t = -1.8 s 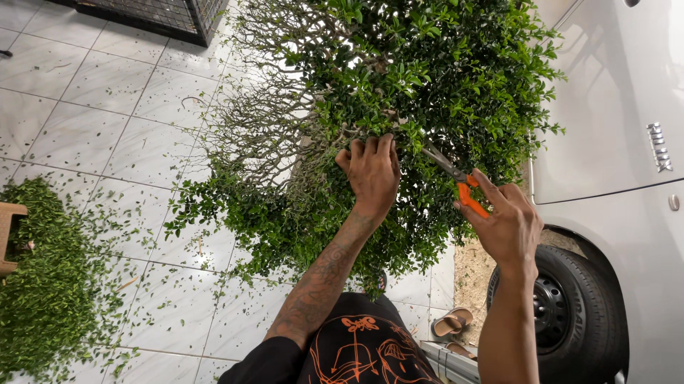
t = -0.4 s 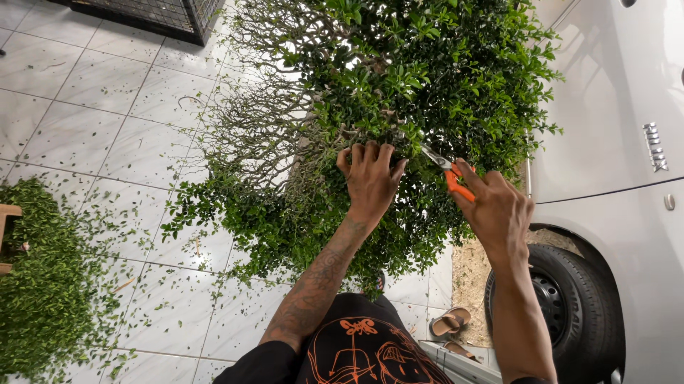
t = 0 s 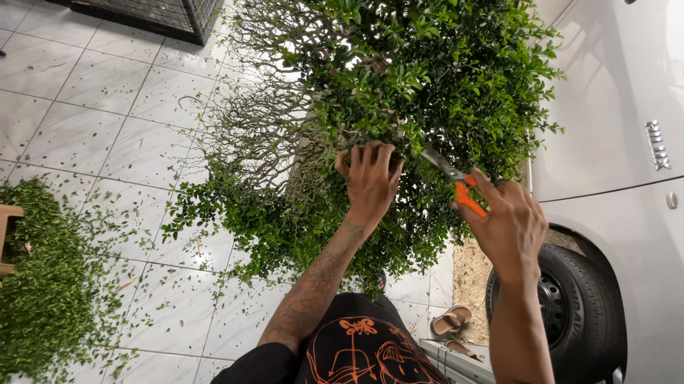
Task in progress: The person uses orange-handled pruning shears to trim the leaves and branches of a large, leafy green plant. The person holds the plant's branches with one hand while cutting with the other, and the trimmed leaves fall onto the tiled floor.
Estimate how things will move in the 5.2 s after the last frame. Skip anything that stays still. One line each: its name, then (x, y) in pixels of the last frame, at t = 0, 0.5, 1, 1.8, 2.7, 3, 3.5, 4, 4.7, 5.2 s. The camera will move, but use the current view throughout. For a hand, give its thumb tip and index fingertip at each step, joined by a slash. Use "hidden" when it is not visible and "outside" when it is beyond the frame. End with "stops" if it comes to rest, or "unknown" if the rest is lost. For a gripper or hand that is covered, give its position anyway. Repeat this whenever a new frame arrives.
orange-handled pruning shears: (460, 179) (449, 162) (434, 155) (464, 215) (432, 194) (432, 195) (429, 196) (438, 218) (444, 206) (443, 202)
right hand: (464, 201)/(477, 174) (448, 182)/(460, 157) (437, 174)/(445, 151) (461, 247)/(481, 212) (424, 211)/(450, 189) (426, 212)/(450, 191) (427, 219)/(445, 197) (426, 238)/(448, 215) (434, 229)/(464, 202) (437, 225)/(460, 198)

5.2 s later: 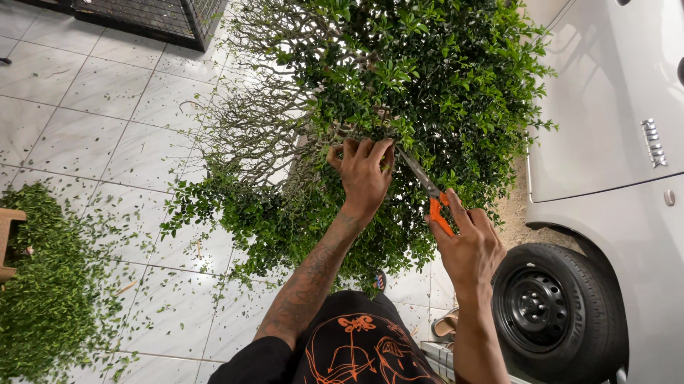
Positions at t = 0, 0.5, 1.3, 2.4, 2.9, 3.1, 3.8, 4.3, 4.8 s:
orange-handled pruning shears: (436, 196) (436, 197) (445, 204) (432, 209) (424, 198) (422, 201) (427, 196) (421, 196) (425, 201)
left hand: (390, 146)/(390, 140) (390, 146)/(390, 143) (391, 146)/(390, 144) (378, 152)/(377, 146) (379, 152)/(382, 148) stops
right hand: (431, 219)/(453, 191) (431, 220)/(452, 193) (440, 230)/(463, 200) (425, 236)/(445, 210) (412, 220)/(430, 198) (410, 223)/(428, 202) (415, 219)/(435, 199) (411, 219)/(432, 197) (411, 223)/(433, 202)

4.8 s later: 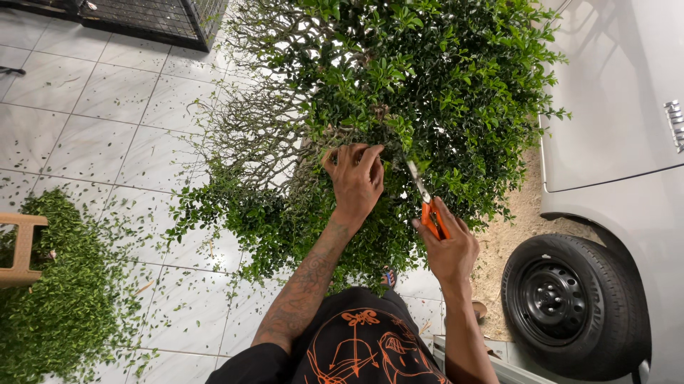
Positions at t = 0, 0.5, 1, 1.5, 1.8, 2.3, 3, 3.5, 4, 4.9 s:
orange-handled pruning shears: (427, 201) (415, 214) (430, 205) (426, 198) (424, 199) (424, 198) (431, 201) (433, 204) (430, 201) (435, 195)
left hand: (376, 155)/(382, 150) (393, 155)/(388, 148) (383, 152)/(382, 152) (382, 151)/(382, 150) (383, 151)/(383, 150) (384, 153)/(380, 150) (376, 157)/(377, 143) stops
right hand: (413, 223)/(436, 200) (408, 238)/(428, 210) (425, 229)/(445, 203) (421, 219)/(441, 194) (420, 220)/(440, 196) (416, 222)/(438, 195) (424, 226)/(444, 199) (427, 228)/(447, 200) (424, 226)/(442, 200) (436, 208)/(441, 195)

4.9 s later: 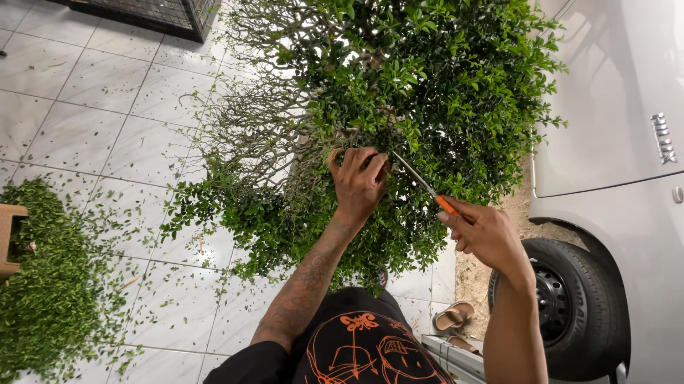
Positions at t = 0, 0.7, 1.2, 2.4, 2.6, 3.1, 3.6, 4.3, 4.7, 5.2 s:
orange-handled pruning shears: (439, 199) (438, 195) (449, 203) (423, 212) (421, 210) (421, 208) (419, 206) (419, 207) (414, 208) (418, 222)
right hand: (441, 213)/(444, 199) (445, 207)/(446, 197) (452, 224)/(455, 199) (434, 221)/(417, 226) (435, 217)/(412, 222) (434, 215)/(412, 216) (435, 213)/(411, 214) (435, 212)/(412, 226) (436, 214)/(398, 216) (435, 234)/(404, 224)

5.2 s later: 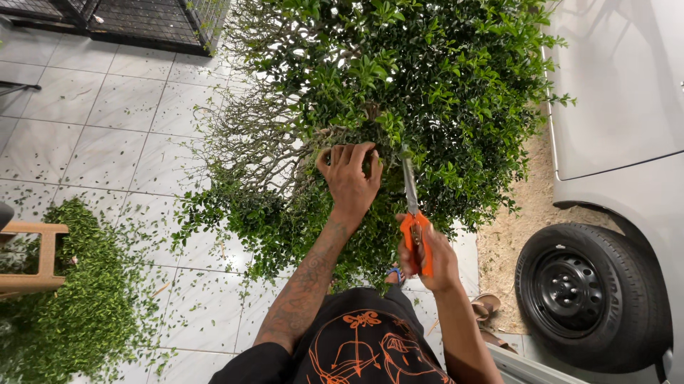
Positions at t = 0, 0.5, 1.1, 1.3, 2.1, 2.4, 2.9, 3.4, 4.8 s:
orange-handled pruning shears: (414, 214) (427, 199) (428, 192) (425, 188) (426, 188) (424, 187) (426, 187) (433, 200) (430, 193)
left hand: (373, 151)/(373, 146) (369, 149)/(370, 139) (370, 146)/(369, 137) (368, 145)/(368, 138) (368, 144)/(367, 136) (367, 145)/(367, 135) (373, 145)/(368, 136) (370, 155)/(369, 144) (373, 158)/(371, 164)
right hand: (430, 225)/(400, 218) (420, 221)/(443, 196) (424, 211)/(443, 184) (424, 209)/(441, 181) (419, 209)/(442, 183) (418, 208)/(439, 183) (421, 207)/(442, 182) (430, 219)/(446, 193) (431, 218)/(445, 187)

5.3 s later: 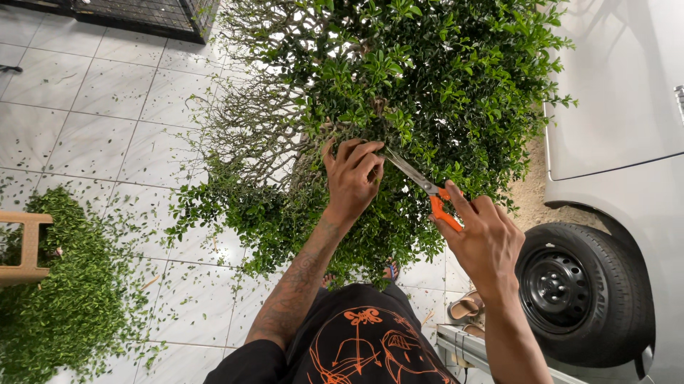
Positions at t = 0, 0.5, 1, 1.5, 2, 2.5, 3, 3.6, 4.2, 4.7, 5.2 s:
orange-handled pruning shears: (436, 193) (445, 186) (432, 188) (431, 187) (442, 205) (441, 209) (437, 202) (430, 192) (442, 193) (435, 205) (422, 195)
left hand: (380, 156)/(379, 162) (379, 154)/(376, 164) (380, 154)/(377, 160) (380, 155)/(379, 158) (380, 143)/(374, 134) (376, 144)/(376, 147) (375, 148)/(373, 140) (379, 146)/(377, 150) (381, 150)/(379, 152) (378, 152)/(380, 144) (375, 150)/(377, 144)
right hand: (437, 219)/(451, 187) (444, 212)/(462, 178) (433, 212)/(447, 180) (434, 211)/(448, 181) (438, 231)/(457, 200) (433, 235)/(457, 202) (431, 225)/(452, 195) (426, 213)/(433, 190) (441, 215)/(442, 190) (430, 223)/(449, 197) (413, 216)/(434, 192)

